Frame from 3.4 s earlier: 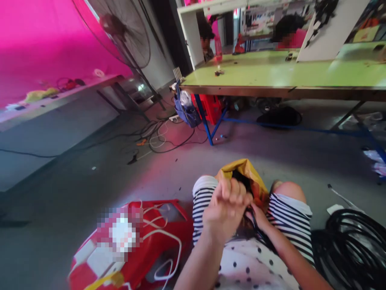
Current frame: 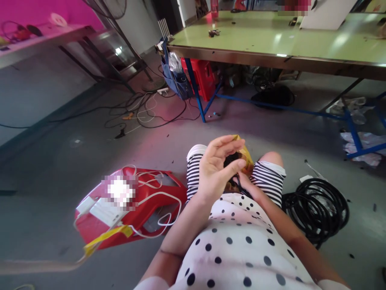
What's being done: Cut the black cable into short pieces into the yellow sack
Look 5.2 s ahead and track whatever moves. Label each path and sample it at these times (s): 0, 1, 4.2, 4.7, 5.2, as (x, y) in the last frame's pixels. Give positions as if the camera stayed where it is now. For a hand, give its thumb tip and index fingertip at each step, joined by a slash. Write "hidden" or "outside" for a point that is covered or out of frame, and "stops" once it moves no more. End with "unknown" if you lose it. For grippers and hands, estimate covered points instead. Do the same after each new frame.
black-handled scissors: hidden (237, 176) (280, 142) (279, 145) hidden
long black cable: (315, 209) (232, 180) (230, 190) stops
left hand: (248, 162)/(233, 142) (228, 173)/(227, 174) (227, 160)/(227, 166) stops
right hand: (234, 180)/(234, 176) (230, 175)/(235, 174) (275, 148)/(282, 140) (273, 148)/(283, 142) unknown

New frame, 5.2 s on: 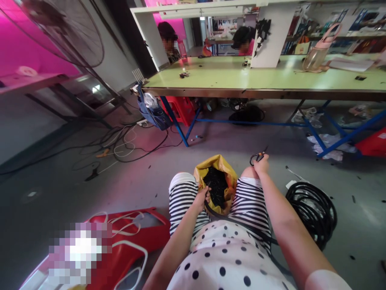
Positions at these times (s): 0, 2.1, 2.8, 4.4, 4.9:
black-handled scissors: hidden (223, 190) (230, 184) (226, 194) (225, 196)
long black cable: (216, 214) (207, 201) (212, 205) (211, 207) (210, 208)

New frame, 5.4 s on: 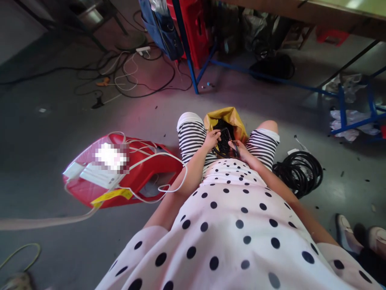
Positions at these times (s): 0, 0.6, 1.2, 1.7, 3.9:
left hand: (221, 132)/(221, 132) (222, 134)/(224, 133) (223, 135)/(225, 134) (222, 138)/(224, 140) (221, 137)/(222, 139)

